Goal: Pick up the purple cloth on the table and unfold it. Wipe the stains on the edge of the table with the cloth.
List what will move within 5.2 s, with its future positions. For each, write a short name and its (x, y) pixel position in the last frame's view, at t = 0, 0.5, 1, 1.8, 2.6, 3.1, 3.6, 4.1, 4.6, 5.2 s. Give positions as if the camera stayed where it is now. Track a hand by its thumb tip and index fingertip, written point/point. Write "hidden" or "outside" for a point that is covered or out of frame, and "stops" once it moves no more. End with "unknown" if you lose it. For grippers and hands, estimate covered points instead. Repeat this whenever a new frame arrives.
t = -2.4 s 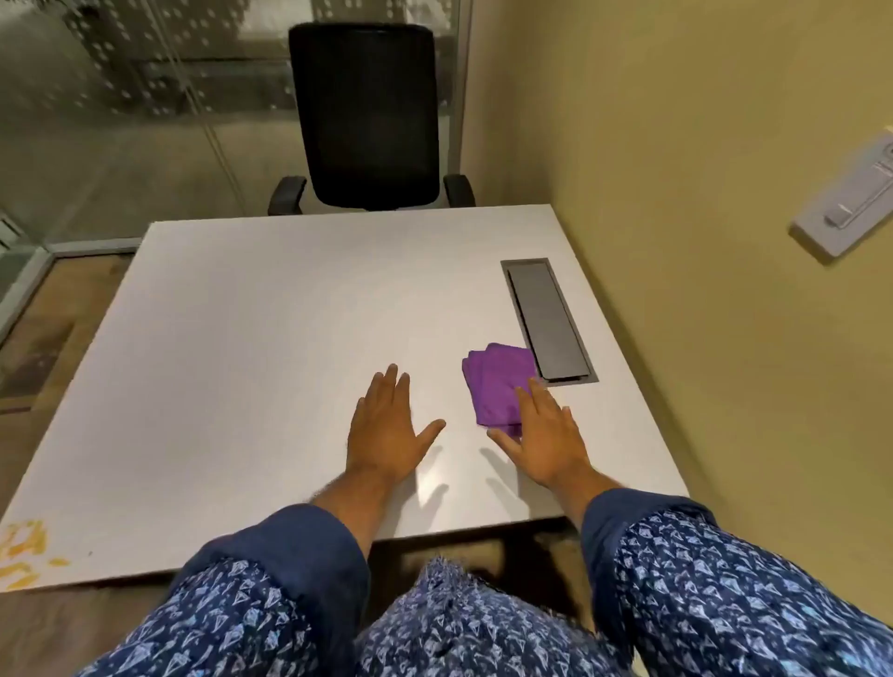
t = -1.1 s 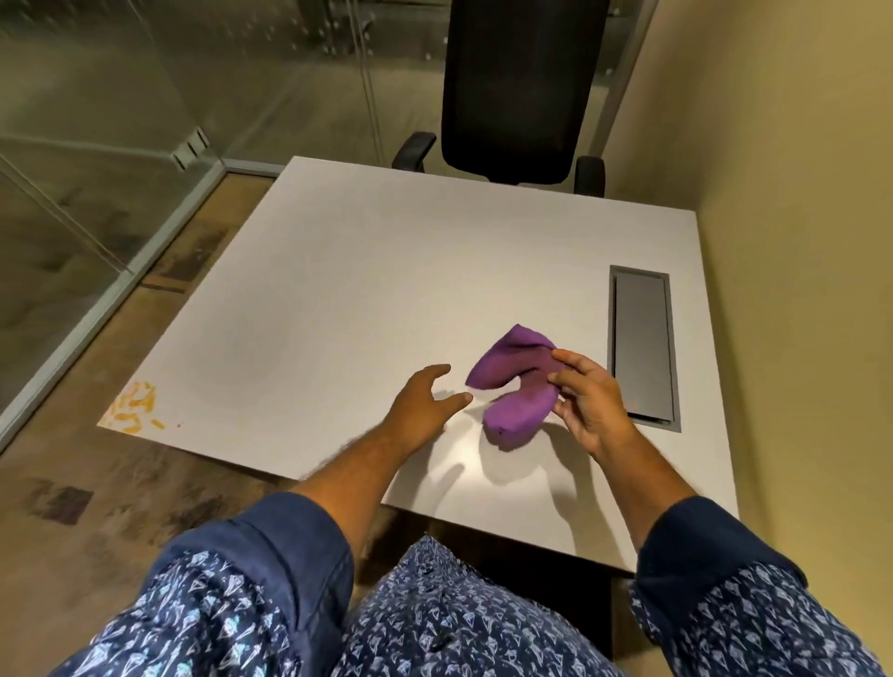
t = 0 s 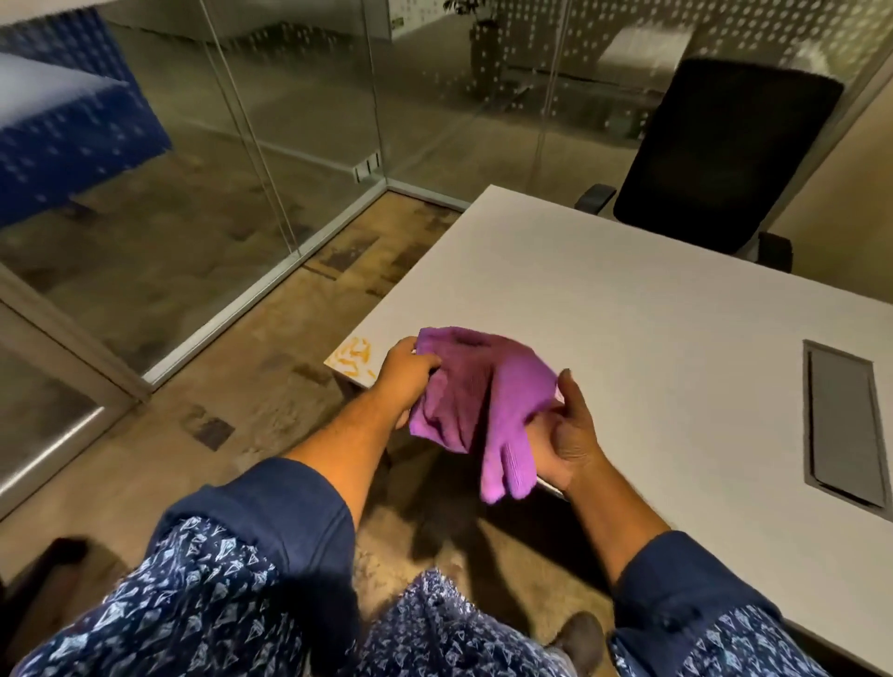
purple microfiber cloth: (481, 398) (417, 385) (437, 326) (406, 331) (337, 368) (342, 303) (349, 275) (335, 303) (314, 301) (324, 301)
left hand: (433, 366)/(436, 352) (367, 362)/(380, 348) (318, 279)/(318, 276) (375, 272)/(386, 271) (344, 296)/(359, 295) (372, 282)/(354, 306) (384, 251)/(374, 279) (370, 282)/(373, 309) (364, 311)/(356, 308) (385, 300)/(383, 306)
right hand: (541, 375)/(493, 371) (432, 355)/(404, 361) (435, 300)/(432, 321) (418, 336)/(417, 335) (347, 376)/(359, 377) (343, 315)/(360, 312) (345, 341)/(356, 351) (328, 328)/(343, 314) (309, 315)/(337, 300) (317, 305)/(334, 293)

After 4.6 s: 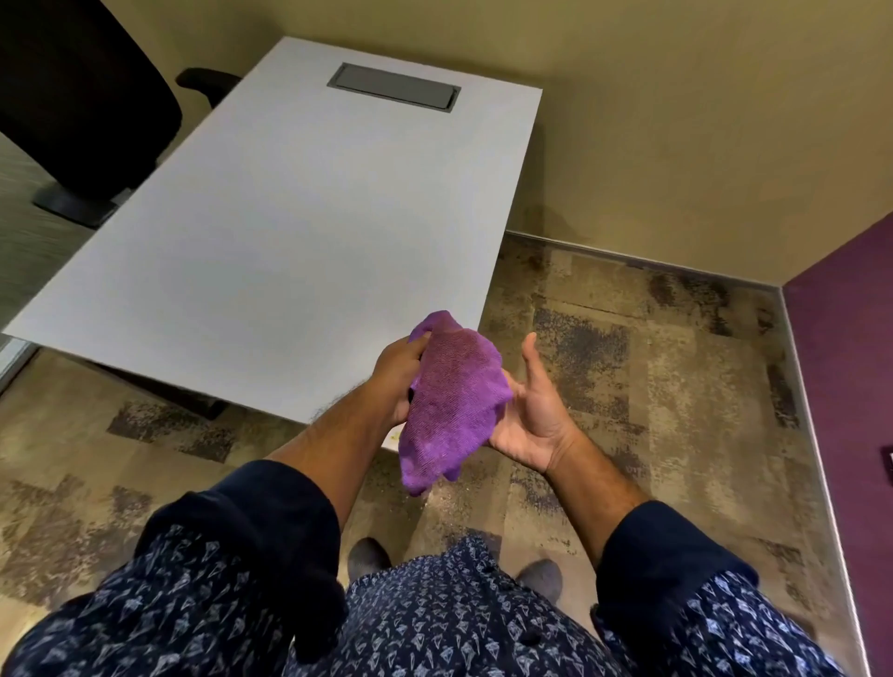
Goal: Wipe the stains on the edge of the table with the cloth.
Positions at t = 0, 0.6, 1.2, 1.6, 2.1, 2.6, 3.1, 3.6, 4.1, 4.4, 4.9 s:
purple microfiber cloth: (451, 398) (452, 379) (504, 319) (423, 347) (417, 368) (402, 404) (396, 388) (437, 390) (410, 377) (378, 387) (412, 410)
left hand: (439, 341)/(440, 349) (429, 309)/(432, 315) (353, 378)/(341, 350) (344, 378)/(342, 352) (337, 380)/(342, 357) (335, 379)/(342, 359) (332, 380)/(339, 352) (331, 375)/(340, 357) (312, 370)/(317, 349) (321, 375)/(319, 347) (327, 374)/(334, 359)
right hand: (521, 339)/(448, 361) (488, 353)/(452, 353) (489, 350)/(487, 324) (416, 394)/(423, 359) (422, 413)/(419, 381) (399, 460)/(396, 419) (371, 423)/(366, 395) (436, 427)/(438, 397) (363, 394)/(363, 369) (341, 421)/(329, 397) (403, 455)/(391, 422)

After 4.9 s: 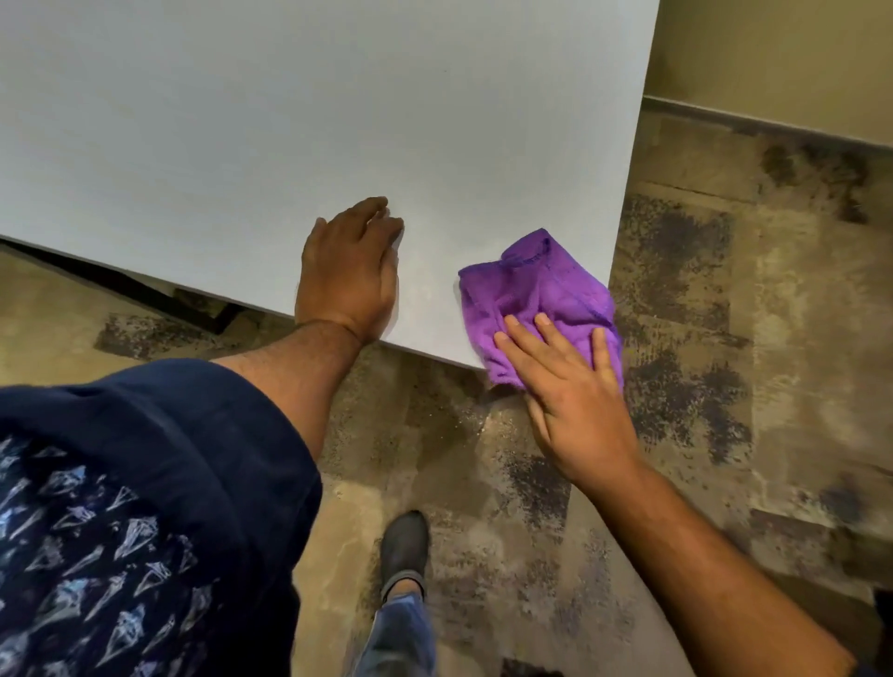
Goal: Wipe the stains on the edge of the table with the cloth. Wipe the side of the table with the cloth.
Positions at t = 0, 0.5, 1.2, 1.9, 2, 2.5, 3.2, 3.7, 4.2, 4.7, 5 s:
purple microfiber cloth: (539, 307) (595, 235) (616, 388) (634, 333) (629, 319) (623, 313) (593, 401) (546, 402) (444, 366) (590, 384) (564, 399)
left hand: (385, 248)/(393, 224) (430, 267)/(436, 226) (555, 233)/(558, 199) (554, 250)/(556, 202) (555, 251)/(557, 202) (561, 254)/(558, 204) (541, 245)/(551, 213) (515, 228)/(538, 242) (515, 234)/(536, 257) (515, 244)/(537, 257) (519, 242)/(542, 259)
right hand: (522, 382)/(503, 327) (585, 281)/(582, 241) (644, 395)/(649, 376) (651, 340)/(657, 316) (638, 316)/(647, 289) (609, 343)/(612, 307) (580, 413)/(598, 390) (540, 407)/(582, 393) (383, 361)/(416, 347) (535, 392)/(576, 375) (537, 400)/(574, 388)

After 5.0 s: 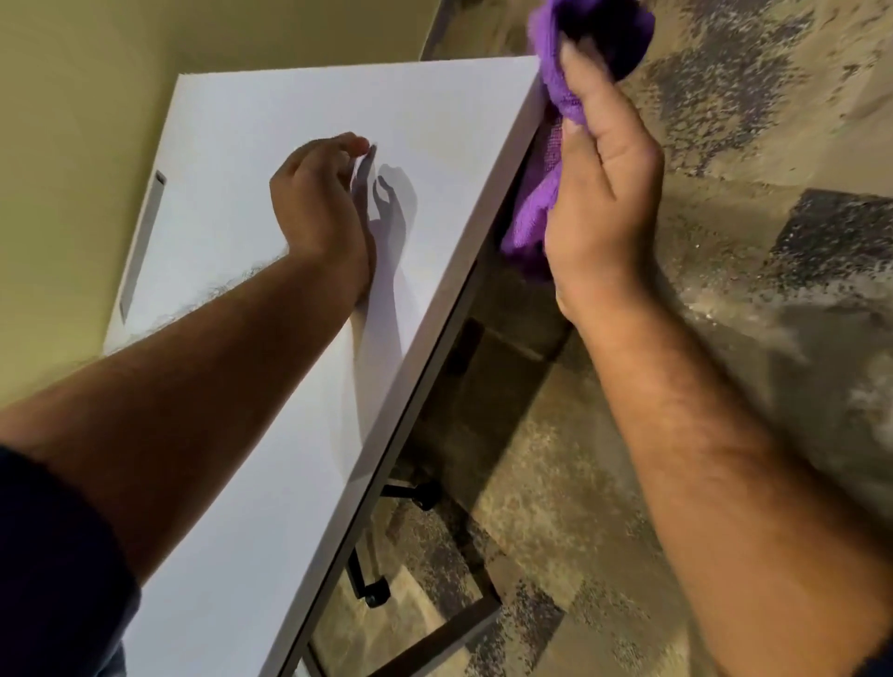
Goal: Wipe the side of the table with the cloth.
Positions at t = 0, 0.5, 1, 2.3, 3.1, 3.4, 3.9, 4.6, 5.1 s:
purple microfiber cloth: (558, 112) (435, 409) (529, 201) (492, 29) (490, 22) (408, 44) (573, 13) outside outside
left hand: (342, 176)/(370, 149) (351, 160)/(371, 147) (372, 137)/(377, 137) (381, 134)/(356, 119) (382, 146)/(351, 135) (382, 147)/(354, 134) (378, 138)/(350, 126) (363, 106)/(342, 106) outside
right hand: (556, 159)/(544, 97) (430, 453)/(402, 418) (501, 232)/(530, 173) (481, 11)/outside (492, 16)/(465, 5) (435, 60)/(399, 66) (618, 11)/(551, 13) outside outside

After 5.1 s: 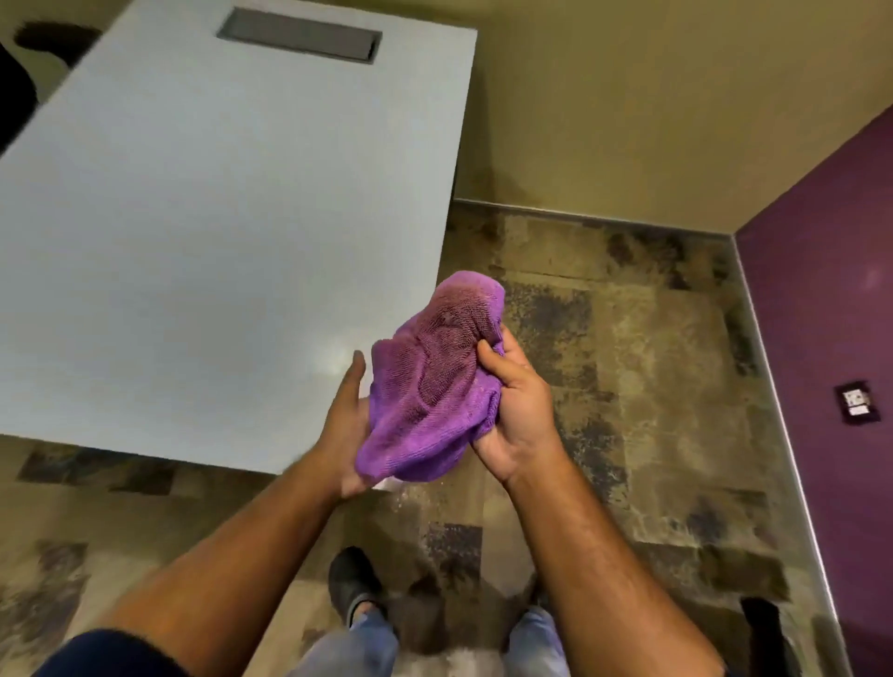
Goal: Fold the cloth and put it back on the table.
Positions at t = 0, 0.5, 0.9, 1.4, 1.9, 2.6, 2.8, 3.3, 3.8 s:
purple microfiber cloth: (433, 380) (581, 296) (584, 176) (517, 93) (493, 39) outside outside (379, 3) (364, 44)
left hand: (389, 354)/(439, 379) (532, 288)/(516, 259) (512, 188)/(497, 124) (423, 69)/(460, 78) (451, 10)/(446, 17) outside outside (366, 9)/(316, 6) (406, 71)/(356, 84)
right hand: (473, 351)/(468, 317) (661, 242)/(631, 218) (674, 142)/(653, 125) (605, 12)/(583, 9) (538, 17)/outside outside outside (415, 4)/outside (407, 49)/(385, 47)

